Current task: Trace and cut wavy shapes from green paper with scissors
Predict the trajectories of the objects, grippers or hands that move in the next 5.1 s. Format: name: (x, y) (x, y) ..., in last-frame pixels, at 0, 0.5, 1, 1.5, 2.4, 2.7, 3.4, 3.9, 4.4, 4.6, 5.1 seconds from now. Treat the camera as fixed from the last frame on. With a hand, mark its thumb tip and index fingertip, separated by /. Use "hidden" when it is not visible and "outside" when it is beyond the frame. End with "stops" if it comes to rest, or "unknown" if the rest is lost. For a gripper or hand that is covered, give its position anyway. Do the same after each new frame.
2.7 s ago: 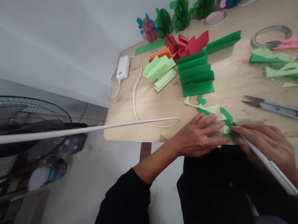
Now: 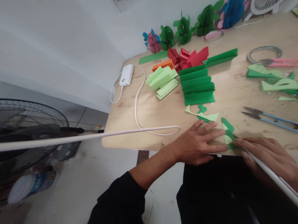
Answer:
white pen: (268, 171) (268, 149) (264, 148) (263, 150) (267, 153) (269, 155) (272, 159) (272, 161) (273, 161) (277, 158) (273, 175)
right hand: (243, 149)/(235, 141) (243, 141)/(240, 138) (238, 141)/(237, 139) (237, 141)/(236, 139) (241, 143)/(240, 141) (241, 144)/(241, 142) (245, 147)/(244, 145) (246, 149)/(245, 147) (249, 151)/(246, 148) (254, 149)/(249, 145) (246, 152)/(237, 141)

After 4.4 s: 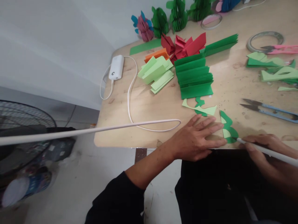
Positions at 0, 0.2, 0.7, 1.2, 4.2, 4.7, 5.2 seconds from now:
white pen: (273, 154) (277, 151) (274, 169) (278, 176) outside stops
blue-handled snips: (270, 110) (270, 110) (270, 110) (270, 110) (267, 115) (258, 112) (249, 109)
dark green wavy paper template: (228, 127) (228, 127) (228, 127) (228, 127) (200, 127) hidden hidden
light green paper piece with traced outline: (226, 133) (226, 133) (226, 133) (227, 133) (231, 130) stops
left hand: (208, 150)/(224, 142) (209, 150)/(224, 143) (209, 150)/(223, 142) (218, 146)/(223, 138) (206, 141)/(205, 138) (226, 136)/(226, 133) (223, 136)/(225, 134)
right hand: (248, 145)/(245, 142) (253, 143)/(248, 139) (245, 146)/(237, 135) (243, 145)/(241, 135) (266, 115)/(254, 119) unknown

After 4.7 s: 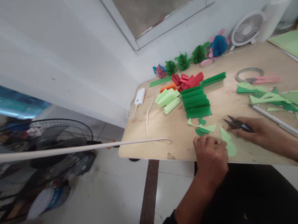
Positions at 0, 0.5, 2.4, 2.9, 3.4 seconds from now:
blue-handled snips: (248, 127) (242, 125) (232, 128) (233, 128) (247, 135)
light green paper piece with traced outline: (229, 143) (228, 142) (230, 145) (229, 145) (230, 153)
left hand: (226, 148)/(225, 146) (224, 149)/(225, 147) (226, 152)/(225, 149) (222, 150)/(224, 145) (224, 134)/(224, 138)

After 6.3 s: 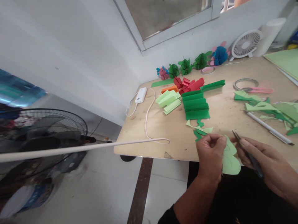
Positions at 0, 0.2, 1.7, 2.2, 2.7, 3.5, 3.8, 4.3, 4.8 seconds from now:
blue-handled snips: (249, 156) (252, 158) hidden (255, 141) (245, 154) (244, 151) stops
light green paper piece with traced outline: (230, 158) (229, 156) (221, 134) (222, 133) (223, 126) (227, 127) stops
left hand: (228, 136)/(226, 141) (225, 133)/(223, 140) (221, 130)/(215, 138) (229, 133)/(227, 138) (225, 125)/(224, 131) (233, 126)/(230, 133) stops
right hand: (238, 144)/(242, 157) (234, 152)/(245, 162) unknown

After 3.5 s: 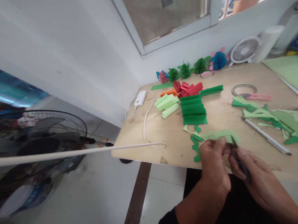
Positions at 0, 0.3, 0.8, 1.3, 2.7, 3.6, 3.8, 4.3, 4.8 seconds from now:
blue-handled snips: (240, 161) (240, 161) (239, 160) (239, 160) (237, 158) (235, 158) (234, 157) (236, 158) (236, 160)
left hand: (229, 135)/(226, 142) (229, 136)/(226, 141) (228, 135)/(227, 139) (228, 135)/(226, 140) (229, 136)/(226, 141) (224, 133)/(222, 141) (223, 132)/(221, 138) stops

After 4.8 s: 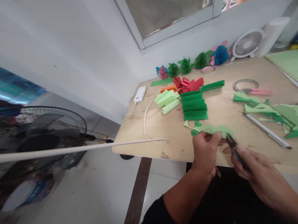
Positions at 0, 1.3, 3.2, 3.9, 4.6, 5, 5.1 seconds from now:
light green paper piece with traced outline: (218, 130) (221, 135) (221, 134) (218, 133) (222, 133) stops
left hand: (225, 129)/(222, 133) (225, 138)/(223, 141) (228, 139)/(221, 143) (223, 137)/(218, 141) (230, 139)/(221, 143) stops
right hand: (235, 146)/(242, 171) (235, 148)/(246, 173) (235, 154)/(236, 169) (233, 148)/(243, 171) (236, 150)/(245, 172) (236, 149)/(246, 174) (235, 150)/(243, 172)

